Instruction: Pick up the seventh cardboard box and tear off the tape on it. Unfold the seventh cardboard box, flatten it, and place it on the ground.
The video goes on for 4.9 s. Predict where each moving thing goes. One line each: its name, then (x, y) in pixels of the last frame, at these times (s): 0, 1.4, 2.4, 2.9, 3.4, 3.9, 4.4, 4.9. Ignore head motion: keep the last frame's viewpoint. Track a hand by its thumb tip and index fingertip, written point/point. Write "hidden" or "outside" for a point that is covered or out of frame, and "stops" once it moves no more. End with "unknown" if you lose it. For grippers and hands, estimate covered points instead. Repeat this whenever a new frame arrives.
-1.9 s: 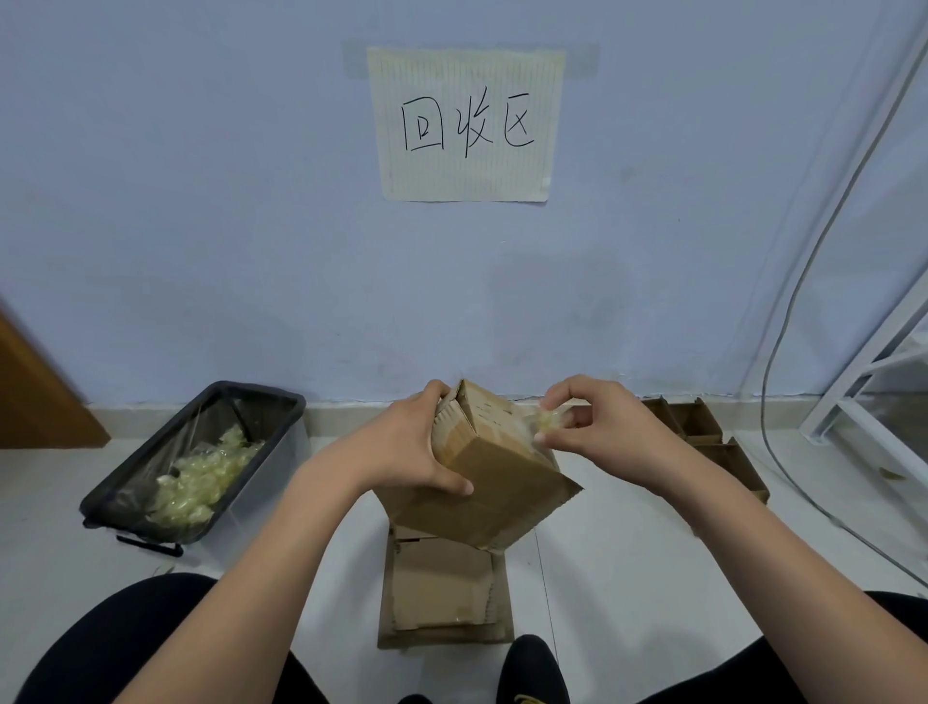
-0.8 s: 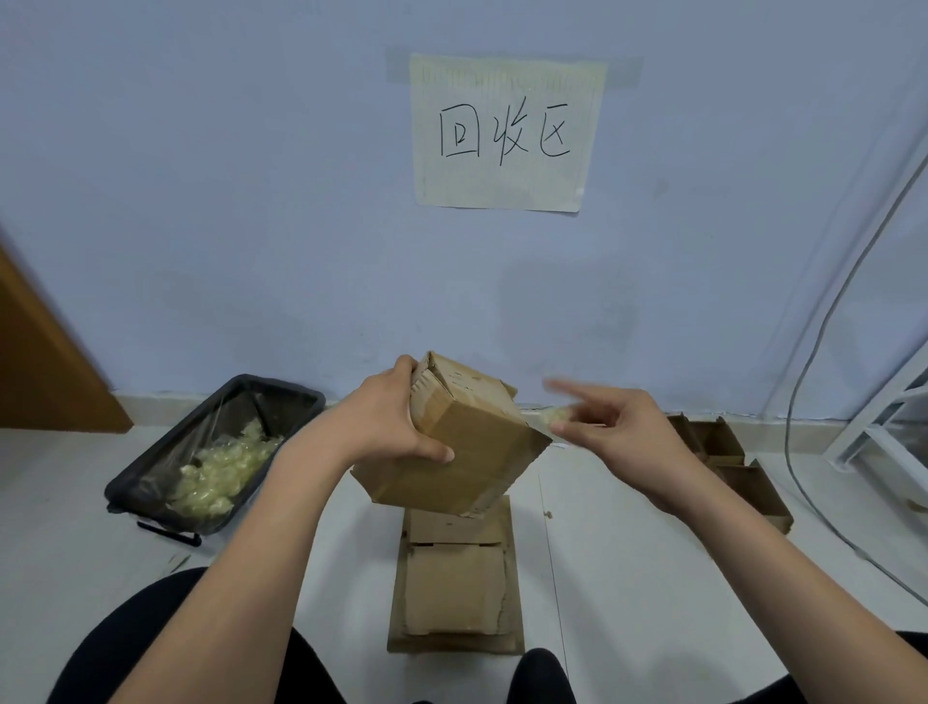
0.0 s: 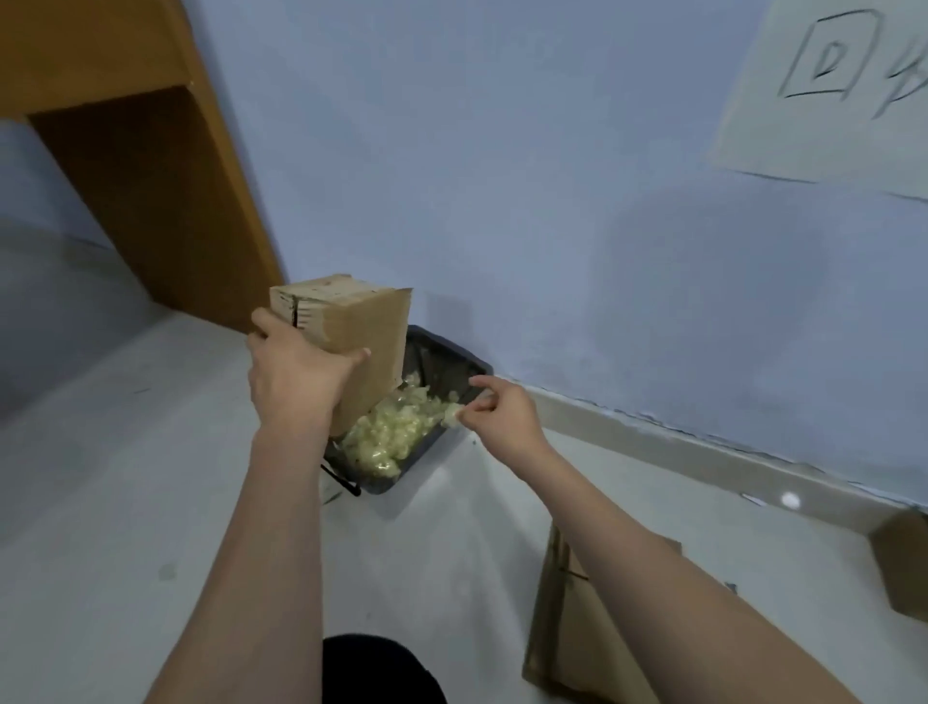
brown cardboard box: (348, 348) (344, 369) (776, 456) (879, 565) (867, 584) (880, 590) (911, 539) (912, 557)
crumpled clear tape: (452, 415) (434, 408) hidden hidden hidden hidden hidden hidden
left hand: (371, 346)/(279, 321) (362, 363)/(278, 343) (755, 425)/(708, 406) (830, 560)/(795, 495) (778, 553)/(739, 475) (759, 544)/(761, 555) (849, 498)/(847, 497) (750, 486)/(678, 365)
right hand: (466, 412)/(465, 388) (434, 423)/(426, 436) (814, 493)/(841, 424) outside outside/(924, 550) outside outside outside

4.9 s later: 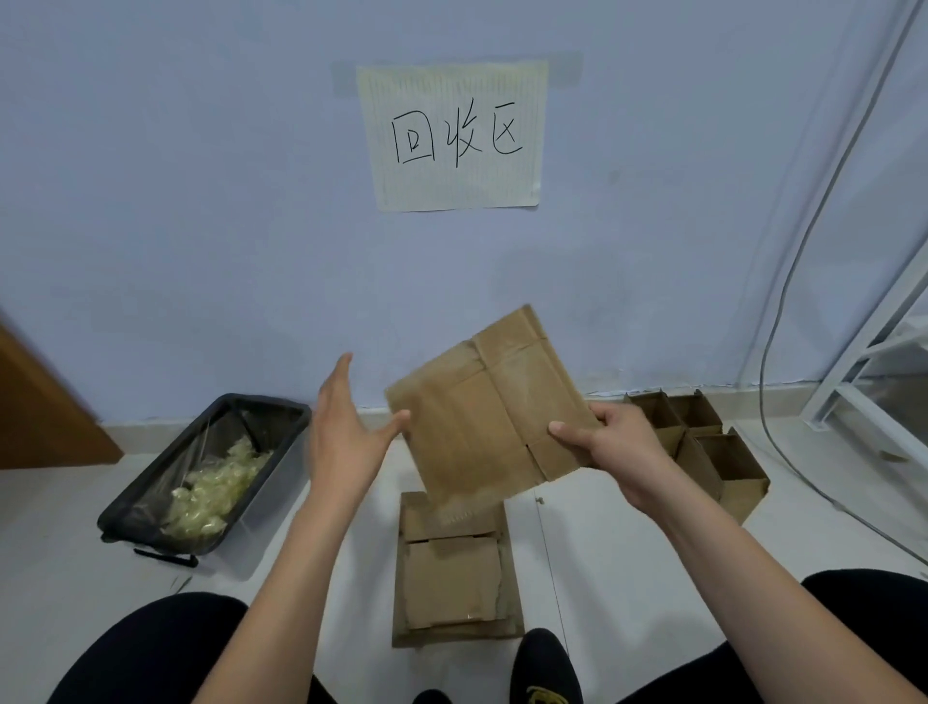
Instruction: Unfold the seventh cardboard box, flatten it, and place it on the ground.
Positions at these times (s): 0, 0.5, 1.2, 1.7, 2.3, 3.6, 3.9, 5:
brown cardboard box: (490, 414) (476, 439) (458, 557) (455, 565) (530, 497) (550, 482) (477, 520) (457, 548)
small flattened cardboard box: (454, 563) (454, 563) hidden hidden (451, 562) (355, 494) (361, 483) (450, 548)
left hand: (407, 409)/(345, 351) (423, 427)/(423, 422) (409, 566)/(412, 567) (405, 577)/(408, 571) (417, 571)/(400, 561) (360, 527)/(368, 524) (365, 517)/(378, 512) (416, 560)/(398, 539)
right hand: (551, 425)/(552, 417) (532, 448)/(522, 444) (507, 583)/(511, 573) (482, 568)/(499, 562) (564, 517)/(569, 504) (576, 516)/(582, 506) (522, 526)/(520, 515) (502, 541)/(505, 544)

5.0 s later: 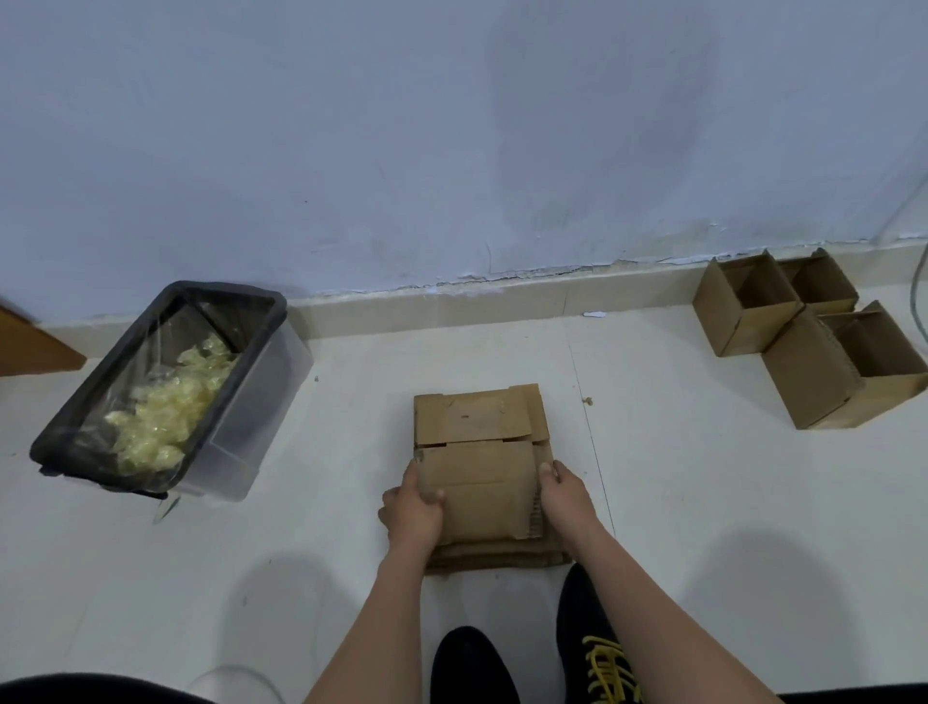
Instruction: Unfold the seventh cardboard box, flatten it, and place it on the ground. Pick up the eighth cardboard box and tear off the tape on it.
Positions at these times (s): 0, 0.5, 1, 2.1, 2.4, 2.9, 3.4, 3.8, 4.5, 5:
brown cardboard box: (844, 367) (844, 367) (844, 367) (844, 367) (844, 367) (826, 351) (817, 362) (765, 426) (658, 392) (563, 322)
left hand: (436, 484)/(412, 457) (445, 504)/(423, 464) (443, 518)/(451, 448) (593, 406)/(577, 365) (740, 371)/(724, 326) (855, 415)/(882, 354) (836, 414)/(857, 377) (804, 395)/(792, 395) (733, 419)/(675, 405) (560, 343)/(545, 351)
right hand: (546, 462)/(548, 461) (528, 479)/(543, 444) (529, 484)/(525, 421) (663, 388)/(662, 347) (837, 355)/(837, 316) (880, 401)/(879, 357) (875, 407)/(872, 385) (862, 408)/(856, 403) (776, 301)/(761, 308) (785, 220)/(783, 131)

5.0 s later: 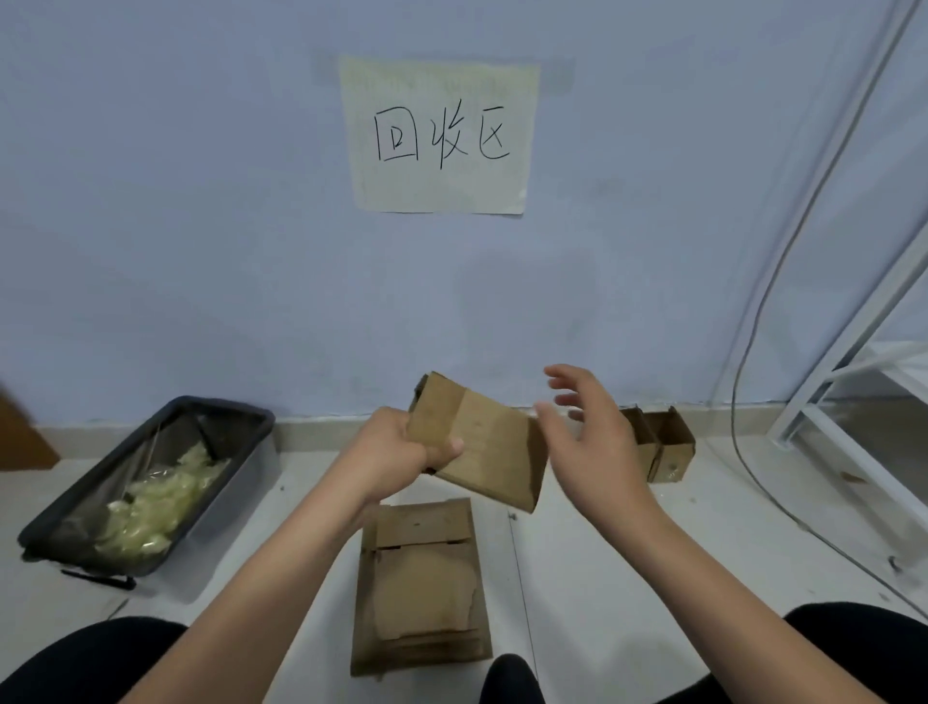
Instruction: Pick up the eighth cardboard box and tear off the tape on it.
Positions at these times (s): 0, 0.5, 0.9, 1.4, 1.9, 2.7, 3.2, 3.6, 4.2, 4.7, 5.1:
brown cardboard box: (481, 443) (471, 434) (474, 435) (472, 431) (465, 439) (463, 441) (460, 448) (460, 450) (454, 466) (496, 524) (494, 562)
strip of clear tape: hidden hidden hidden hidden hidden hidden hidden hidden (529, 443) (535, 444) (524, 468)
left hand: (463, 447)/(456, 451) (470, 450)/(466, 433) (481, 449)/(482, 432) (479, 444)/(476, 426) (475, 450)/(475, 436) (463, 446)/(451, 446) (459, 449)/(447, 447) (457, 453)/(448, 447) (442, 453)/(435, 447) (489, 462)/(421, 398) (525, 528)/(518, 457)
right hand: (546, 399)/(544, 367) (528, 449)/(526, 394) (529, 451)/(529, 405) (519, 437)/(536, 382) (522, 448)/(534, 460) (539, 424)/(539, 434) (523, 447)/(502, 440) (522, 449)/(506, 442) (535, 433)/(536, 442) (547, 435)/(545, 433) (531, 442)/(534, 448)

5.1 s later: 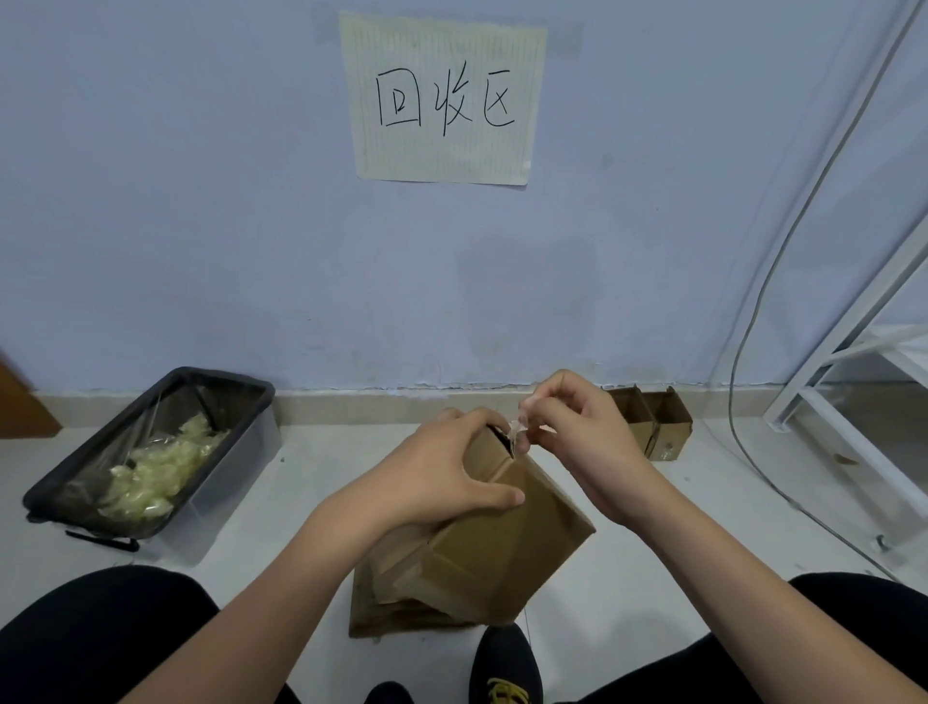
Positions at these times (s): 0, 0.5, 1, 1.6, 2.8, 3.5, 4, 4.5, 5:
brown cardboard box: (490, 530) (485, 519) (505, 522) (488, 508) (467, 503) (480, 505) (485, 492) (491, 482) (493, 500)
strip of clear tape: (522, 433) (518, 423) (533, 404) (532, 411) (509, 452) (512, 432) (524, 441) (548, 443) (541, 460)
left hand: (522, 491)/(516, 423) (526, 472)/(502, 418) (532, 466)/(538, 430) (518, 463)/(517, 419) (501, 485)/(502, 440) (504, 478)/(506, 436) (497, 479)/(499, 435) (489, 482)/(490, 435) (491, 499)/(499, 447)
right hand: (530, 408)/(533, 413) (514, 410)/(529, 401) (531, 403)/(538, 396) (545, 392)/(527, 373) (520, 452)/(503, 452) (527, 437)/(503, 436) (524, 442)/(533, 446) (559, 428)/(544, 437) (534, 462)/(541, 453)

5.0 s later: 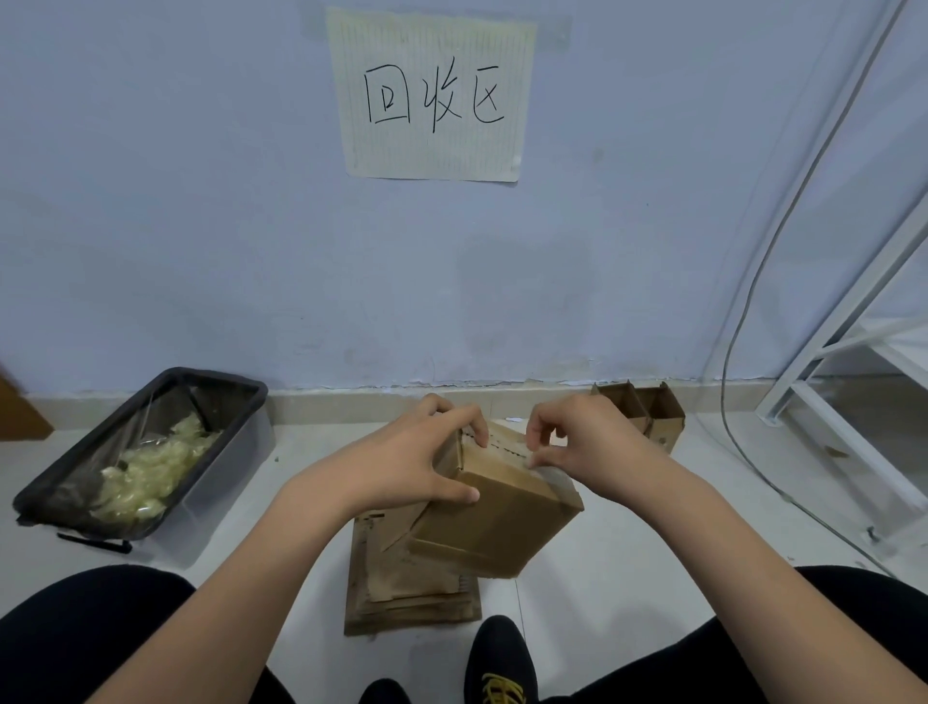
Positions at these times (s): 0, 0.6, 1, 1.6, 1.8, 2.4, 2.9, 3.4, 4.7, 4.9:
brown cardboard box: (483, 496) (479, 487) (487, 493) (447, 485) (448, 487) (450, 489) (460, 488) (474, 492) (478, 479) (477, 478)
strip of clear tape: (531, 456) (503, 469) (505, 452) (530, 440) (540, 445) (532, 431) (521, 445) (511, 429) (531, 421) (537, 420)
left hand: (481, 496)/(489, 443) (473, 517)/(476, 405) (498, 511)/(474, 415) (448, 514)/(445, 415) (445, 515)/(446, 416) (451, 521)/(449, 417) (455, 521)/(464, 409) (479, 518)/(490, 414) (470, 502)/(476, 398) (470, 502)/(475, 397)
right hand: (524, 459)/(531, 449) (504, 468)/(494, 464) (503, 446)/(506, 448) (532, 440)/(519, 443) (526, 463)/(529, 445) (530, 432)/(525, 415) (522, 454)/(520, 434) (519, 431)/(496, 408) (531, 430)/(527, 411) (531, 427)/(507, 397)

